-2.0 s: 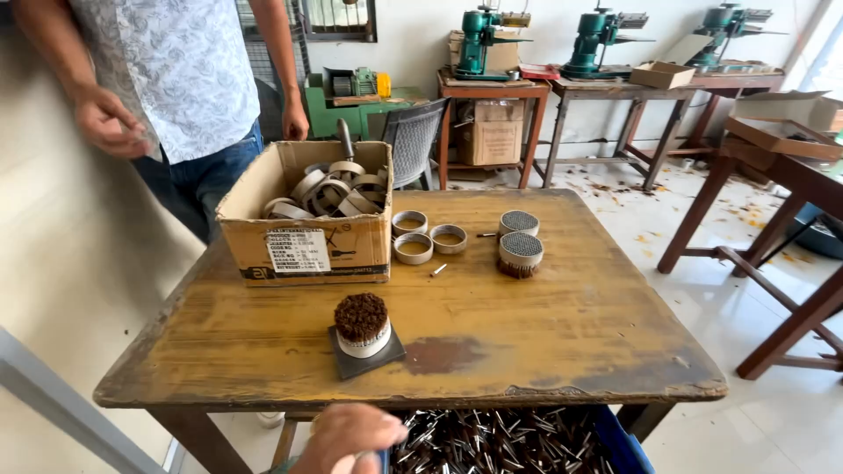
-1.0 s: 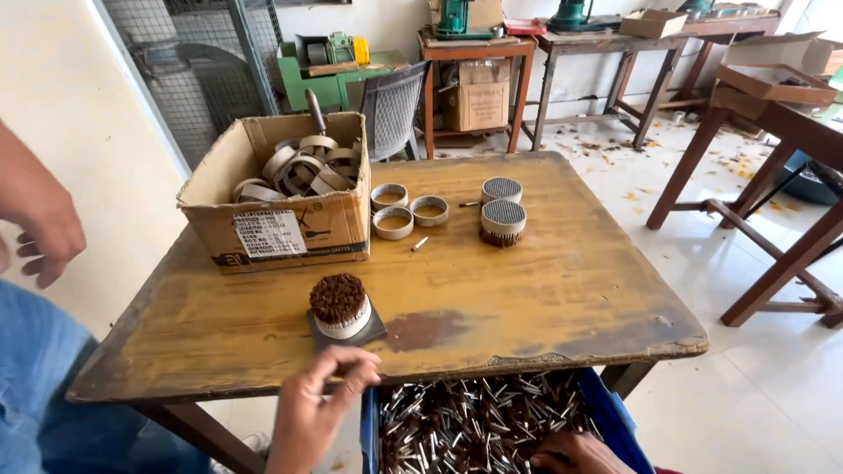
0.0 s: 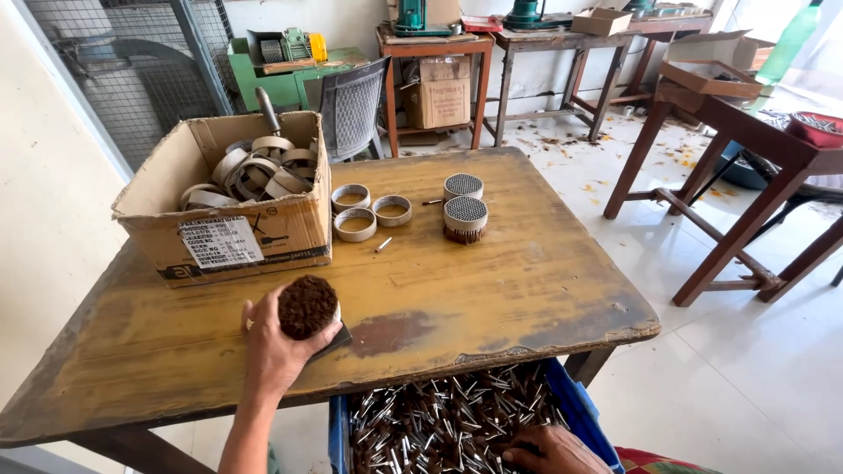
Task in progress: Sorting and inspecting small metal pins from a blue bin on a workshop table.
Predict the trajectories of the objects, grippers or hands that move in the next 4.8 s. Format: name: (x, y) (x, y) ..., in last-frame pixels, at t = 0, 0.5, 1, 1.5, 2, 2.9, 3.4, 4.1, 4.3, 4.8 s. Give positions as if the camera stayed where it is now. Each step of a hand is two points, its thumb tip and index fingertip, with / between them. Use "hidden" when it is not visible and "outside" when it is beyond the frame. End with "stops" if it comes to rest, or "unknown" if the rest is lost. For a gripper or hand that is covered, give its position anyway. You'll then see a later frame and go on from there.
left hand: (338, 325)/(292, 286) (347, 326)/(289, 282) (329, 325)/(278, 294) (325, 318)/(270, 283) (325, 319)/(276, 288) (309, 310)/(273, 288) (310, 316)/(269, 294) (304, 313)/(265, 289) (308, 317)/(267, 292) (330, 329)/(274, 286)
right hand: (510, 453)/(512, 448) (516, 444)/(518, 438) (515, 442)/(518, 436) (510, 427)/(510, 425) (512, 442)/(512, 441) (547, 391)/(540, 386) (497, 446)/(499, 443) (494, 451)/(495, 444) (496, 450)/(494, 443) (494, 445)/(493, 439)

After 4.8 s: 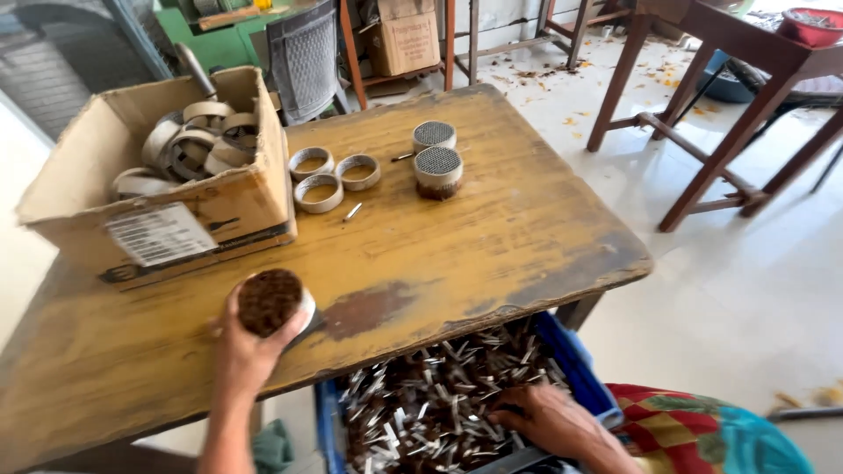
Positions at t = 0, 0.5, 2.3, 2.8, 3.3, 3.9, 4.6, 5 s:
tape ring packed with brown-bristled metal pins: (275, 304) (262, 303) (474, 196) stops
empty beige tape ring: (317, 194) (317, 194) (313, 191) (411, 268) stops
left hand: (293, 314)/(224, 273) (294, 318)/(229, 284) (322, 207)/(306, 188) (404, 297)/(392, 273) (449, 394)/(414, 349) (486, 405)/(436, 340) (464, 393)/(452, 361) (484, 388)/(486, 383)
right hand: (484, 412)/(483, 405) (492, 412)/(491, 405) (495, 421)/(498, 419) (491, 410)/(494, 406) (491, 410)/(493, 406) (482, 427)/(493, 428) (495, 369)/(498, 339) (493, 360)/(487, 347)

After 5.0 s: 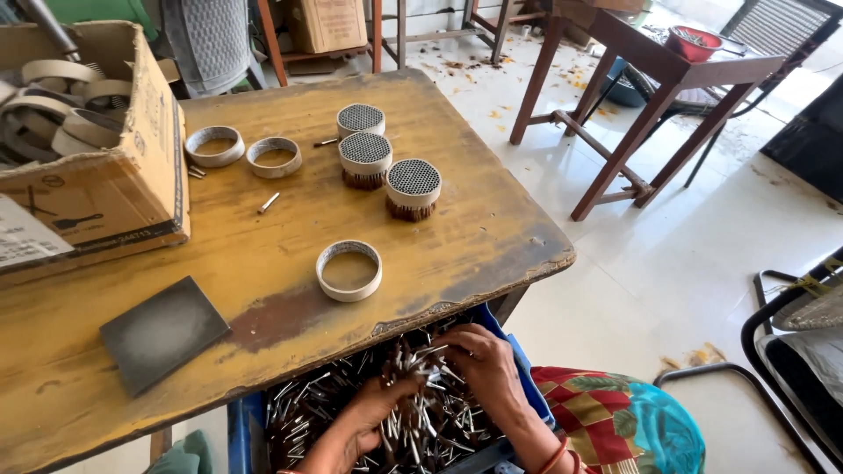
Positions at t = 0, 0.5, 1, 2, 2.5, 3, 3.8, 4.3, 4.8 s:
handful of metal pins with brown bristles: (414, 373) (419, 376) (404, 359) (402, 374) (391, 355) (406, 366) (401, 370) (413, 366) (409, 367)
left hand: (424, 391)/(426, 385) (433, 397)/(420, 354) (417, 364)/(422, 354) (423, 390)/(415, 360) (409, 359)/(409, 354) (418, 360)/(422, 352) (422, 377)/(417, 362) (426, 383)/(416, 346) (434, 379)/(433, 366)
right hand: (434, 364)/(428, 350) (424, 384)/(420, 348) (421, 374)/(418, 360) (407, 385)/(399, 361) (406, 377)/(400, 361) (429, 362)/(417, 354) (428, 380)/(412, 374) (418, 366)/(414, 338) (432, 370)/(417, 359)

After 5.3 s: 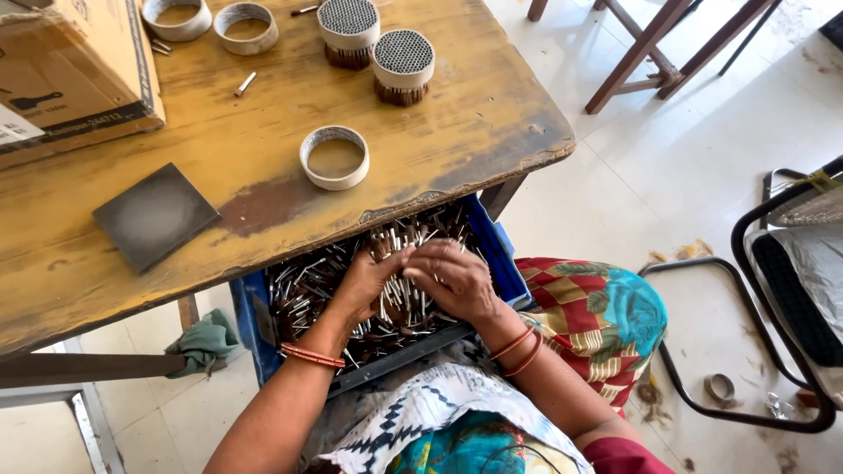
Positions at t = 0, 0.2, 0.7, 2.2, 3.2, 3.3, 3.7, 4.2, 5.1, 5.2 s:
handful of metal pins with brown bristles: (395, 265) (408, 260) (392, 268) (389, 252) (379, 266) (384, 256) (389, 280) (373, 255) (377, 252) (375, 248)
left hand: (406, 248)/(415, 248) (420, 274)/(416, 247) (404, 252)/(417, 251) (407, 267)/(399, 247) (392, 250)/(395, 243) (404, 269)/(402, 253) (400, 258)/(416, 257) (375, 227)/(381, 231) (402, 278)/(394, 256) (399, 266)/(386, 254)
right hand: (408, 279)/(405, 263) (414, 261)/(410, 227) (424, 271)/(416, 257) (408, 270)/(405, 256) (397, 257)/(396, 239) (402, 252)/(399, 235) (427, 235)/(412, 234) (389, 285)/(363, 268) (391, 270)/(383, 243) (392, 270)/(382, 251)

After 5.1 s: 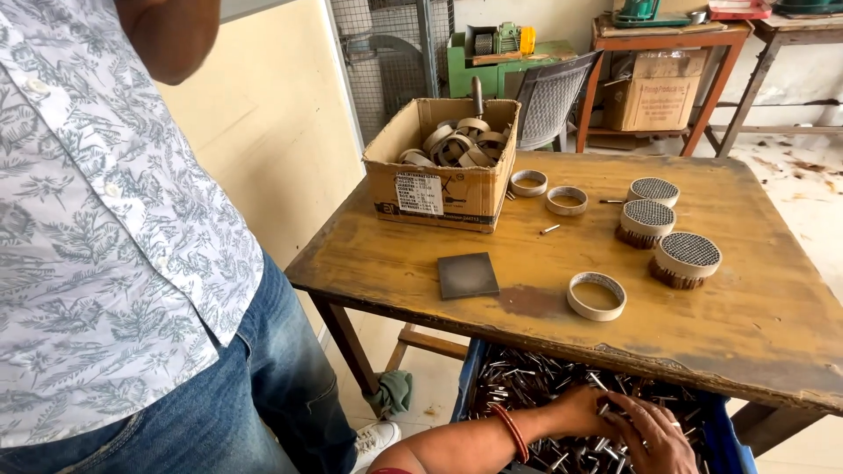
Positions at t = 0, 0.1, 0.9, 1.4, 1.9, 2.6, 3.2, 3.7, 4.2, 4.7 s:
handful of metal pins with brown bristles: (606, 399) (606, 395) (614, 404) (608, 404) (617, 421) (644, 432) (620, 418) (638, 427) (629, 428) (639, 436)
left hand: (619, 442)/(618, 417) (620, 429)/(608, 411) (627, 439)/(624, 422) (625, 397)/(633, 407) (635, 440)/(635, 418) (654, 448)/(658, 445) (636, 417)/(644, 422) (634, 453)/(639, 422) (628, 443)/(632, 421) (654, 460)/(654, 435)
right hand: (618, 419)/(621, 391) (620, 419)/(618, 396) (621, 425)/(618, 401) (632, 426)/(629, 408) (635, 446)/(619, 418) (669, 448)/(671, 424) (643, 445)/(647, 425) (633, 453)/(634, 426) (635, 457)/(638, 439) (647, 445)/(651, 420)

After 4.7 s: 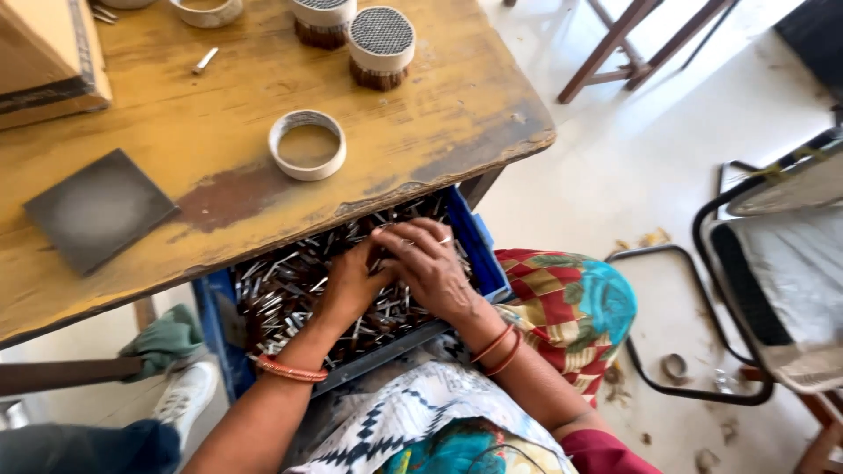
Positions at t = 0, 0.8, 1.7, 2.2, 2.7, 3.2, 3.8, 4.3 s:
handful of metal pins with brown bristles: (382, 255) (381, 250) (369, 261) (374, 259) (381, 250) (372, 251) (374, 268) (377, 277)
left hand: (400, 264)/(394, 241) (405, 264)/(396, 246) (377, 240)/(383, 235) (361, 237)/(367, 234) (400, 264)/(392, 239) (391, 266)/(378, 248) (383, 247)/(389, 239) (400, 277)/(403, 250)
right hand: (389, 265)/(383, 240) (408, 250)/(407, 226) (391, 266)/(385, 250) (392, 295)/(376, 281) (389, 271)/(387, 236) (387, 280)/(375, 261) (398, 267)/(396, 257) (362, 308)/(347, 236)

